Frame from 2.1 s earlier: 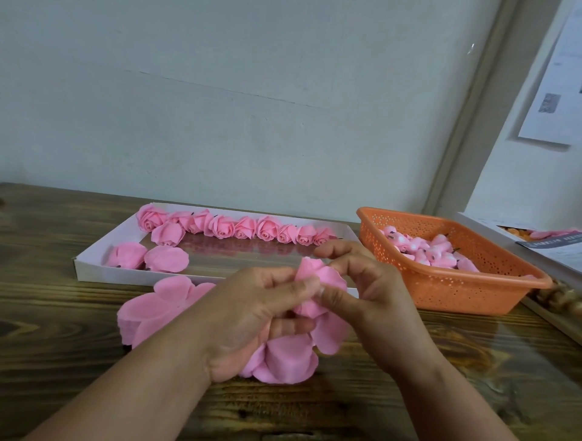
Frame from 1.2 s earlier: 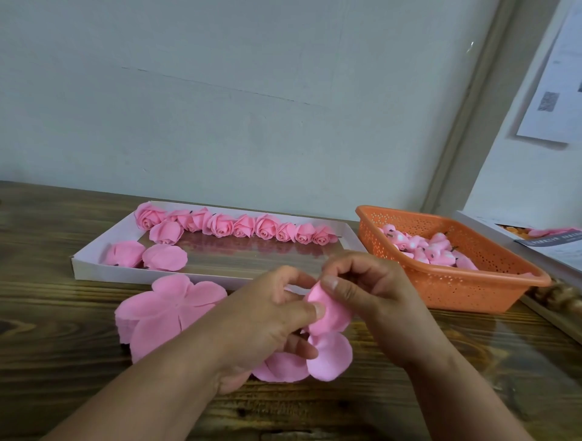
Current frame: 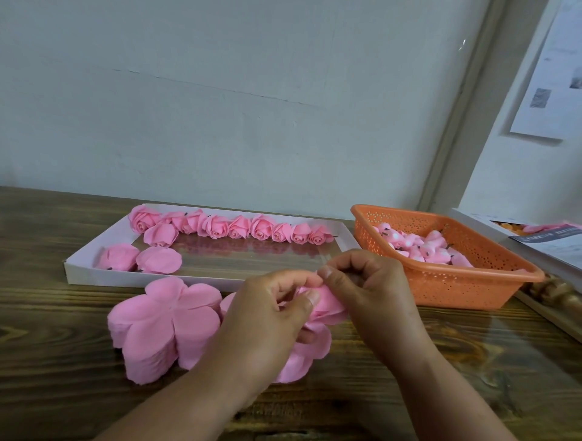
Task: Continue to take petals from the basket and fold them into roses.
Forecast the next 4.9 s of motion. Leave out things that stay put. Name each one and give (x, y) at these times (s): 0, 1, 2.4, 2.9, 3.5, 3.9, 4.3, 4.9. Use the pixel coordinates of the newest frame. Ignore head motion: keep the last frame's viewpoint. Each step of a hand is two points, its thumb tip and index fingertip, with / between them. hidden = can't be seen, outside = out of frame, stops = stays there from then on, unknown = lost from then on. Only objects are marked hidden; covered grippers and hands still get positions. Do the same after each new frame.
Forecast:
pink folded rose: (322, 307) (307, 296) (299, 287) (307, 277) (321, 274) (314, 277) (309, 276) (311, 288)
left hand: (312, 294)/(329, 279) (310, 294)/(315, 282) (314, 287)/(324, 281) (317, 301)/(332, 272) (329, 284)/(340, 273) (309, 279)/(326, 278) (313, 285)/(328, 273) (308, 279)/(321, 276)
right hand: (320, 268)/(319, 277) (326, 313)/(311, 283) (304, 318)/(270, 295) (284, 302)/(281, 296) (291, 294)/(312, 291) (299, 298)/(307, 289) (321, 270)/(322, 280) (309, 291)/(297, 273)

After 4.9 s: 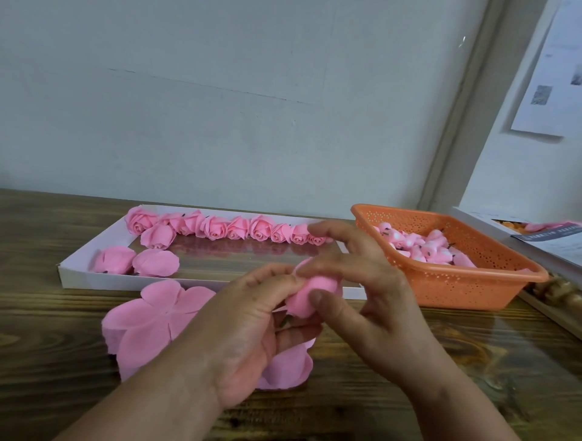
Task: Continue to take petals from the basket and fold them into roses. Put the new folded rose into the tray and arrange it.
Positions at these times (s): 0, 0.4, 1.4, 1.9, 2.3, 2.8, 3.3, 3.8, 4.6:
pink folded rose: (311, 291) (307, 277) (292, 256) (273, 259) (267, 284) (267, 275) hidden hidden hidden
left hand: (308, 282)/(322, 278) (302, 279)/(312, 269) (296, 267)/(297, 257) (304, 249)/(329, 255) (319, 262)/(327, 271) (301, 252)/(314, 264) (223, 180)/(219, 214) (209, 256)/(182, 260) (198, 263)/(182, 254)
right hand: (309, 295)/(297, 276) (306, 280)/(306, 243) (271, 271)/(293, 268) (275, 284)/(278, 268) (275, 313)/(268, 288) (265, 310)/(267, 299) (314, 270)/(322, 259) (326, 268)/(330, 260) (394, 206)/(397, 202)

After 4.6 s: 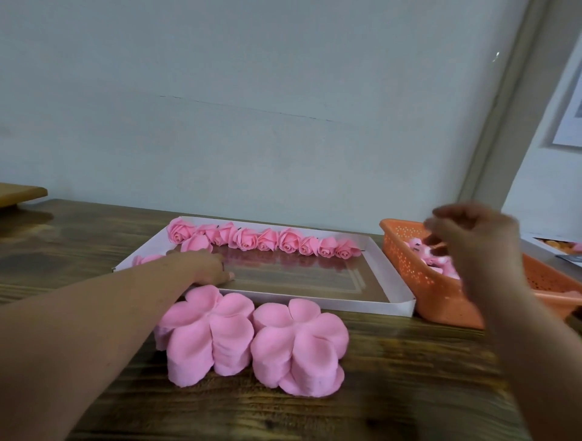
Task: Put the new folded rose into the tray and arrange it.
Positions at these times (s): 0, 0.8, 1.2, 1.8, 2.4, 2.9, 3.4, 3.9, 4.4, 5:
pink rose bud core: hidden hidden hidden (465, 232) (382, 212) (348, 218) (333, 241) (335, 253) (339, 257) (350, 266)
pink five-petal sheet: hidden hidden (206, 322) (207, 321) (272, 269) (306, 273) (312, 273) (325, 274) (330, 289) (327, 286)
left hand: (232, 272)/(216, 262) (241, 267)/(225, 259) (227, 299)/(232, 300) (230, 288)/(229, 298) (270, 235)/(259, 243) (297, 248)/(297, 258) (300, 248)/(308, 251) (309, 264)/(322, 271) (336, 282)/(343, 281) (332, 279)/(337, 281)
right hand: (427, 222)/(430, 218) (435, 268)/(440, 253) (453, 276)/(464, 277) (466, 239)/(483, 247) (376, 227)/(377, 213) (342, 233)/(342, 218) (326, 259)/(327, 237) (328, 273)/(330, 259) (336, 278)/(331, 249) (337, 278)/(341, 262)

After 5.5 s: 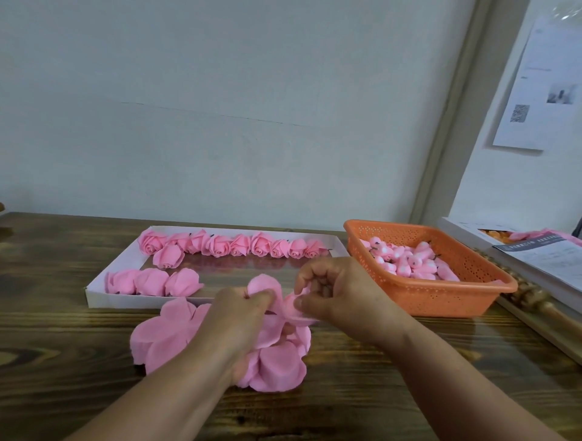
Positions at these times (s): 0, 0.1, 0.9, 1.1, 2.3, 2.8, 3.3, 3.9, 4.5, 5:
pink rose bud core: (296, 305) (295, 307) (300, 295) (300, 301) (300, 299) (298, 305) (297, 298) (282, 308) (293, 298) (297, 300)
pink five-petal sheet: (279, 308) (288, 314) (298, 322) (297, 325) (296, 323) (297, 326) (290, 308) (279, 314) (283, 304) (299, 311)
left hand: (272, 292)/(280, 301) (284, 293)/(296, 308) (311, 309)/(317, 315) (308, 316)/(313, 327) (310, 303)/(304, 296) (307, 300)/(308, 302) (282, 309)/(295, 313) (271, 285)/(288, 312) (286, 301)/(279, 300) (295, 287)/(313, 306)
right hand: (295, 301)/(297, 298) (291, 301)/(290, 300) (302, 300)/(299, 290) (313, 309)/(295, 301) (304, 288)/(311, 290) (289, 287)/(308, 290) (307, 287)/(307, 292) (290, 300)/(286, 311) (302, 288)/(303, 295) (298, 287)/(297, 295)

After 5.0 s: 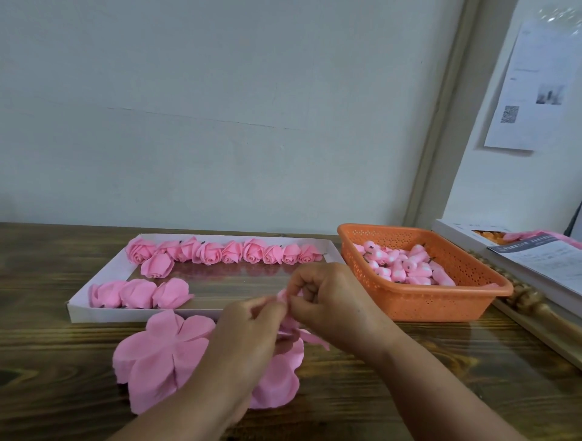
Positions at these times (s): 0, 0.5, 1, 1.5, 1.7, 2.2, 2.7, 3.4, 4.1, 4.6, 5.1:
pink rose bud core: (287, 311) (291, 321) (289, 319) (288, 301) (290, 305) (288, 315) (282, 318) stops
pink five-petal sheet: (290, 323) (290, 337) (287, 337) (278, 317) (286, 318) (288, 327) (283, 327) (279, 343) stops
left hand: (285, 297)/(304, 317) (302, 322)/(309, 316) (295, 309)/(301, 312) (274, 328)/(285, 317) (280, 331)/(292, 316) (278, 319)/(284, 298) (277, 303)/(280, 304) (275, 310)/(294, 303) (284, 309)/(297, 326) (286, 303)/(291, 331) (287, 303)/(286, 340)
right hand: (289, 297)/(288, 306) (294, 304)/(292, 311) (292, 302)/(293, 308) (297, 288)/(295, 296) (299, 289)/(295, 297) (295, 296)/(294, 302) (288, 303)/(287, 310) (286, 306)/(285, 313) (285, 311)/(277, 305) (289, 313)/(278, 306) (279, 300)/(283, 301)

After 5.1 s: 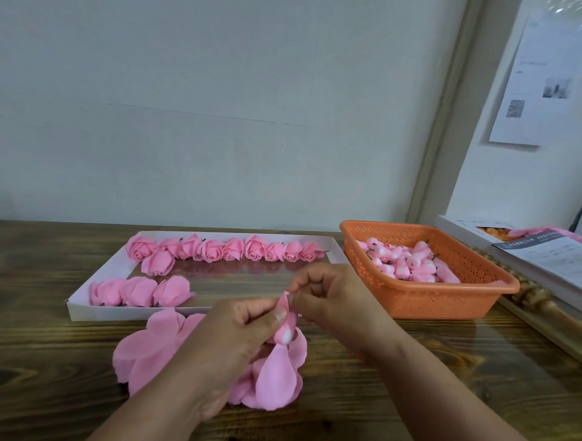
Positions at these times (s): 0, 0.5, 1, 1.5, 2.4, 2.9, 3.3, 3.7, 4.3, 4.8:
pink rose bud core: (285, 321) (285, 320) (296, 303) (296, 321) (296, 332) (297, 330) (293, 324) (297, 324) (305, 332) (307, 344)
pink five-petal sheet: (281, 344) (280, 344) (286, 329) (296, 327) (296, 335) (297, 333) (294, 328) (297, 328) (305, 338) (307, 349)
left hand: (291, 302)/(290, 339) (299, 315)/(305, 320) (275, 357)/(297, 314) (303, 345)/(313, 320) (302, 347)/(313, 337) (295, 327)/(309, 321) (291, 328)/(312, 333) (297, 330)/(320, 325) (303, 343)/(329, 333) (321, 335)/(332, 339)
right hand: (282, 299)/(286, 299) (283, 301)/(292, 306) (303, 285)/(310, 295) (291, 298)/(300, 308) (291, 304)/(303, 318) (299, 292)/(299, 313) (290, 359)/(301, 347) (281, 347)/(284, 334) (323, 323)/(315, 322) (312, 343)/(312, 303)

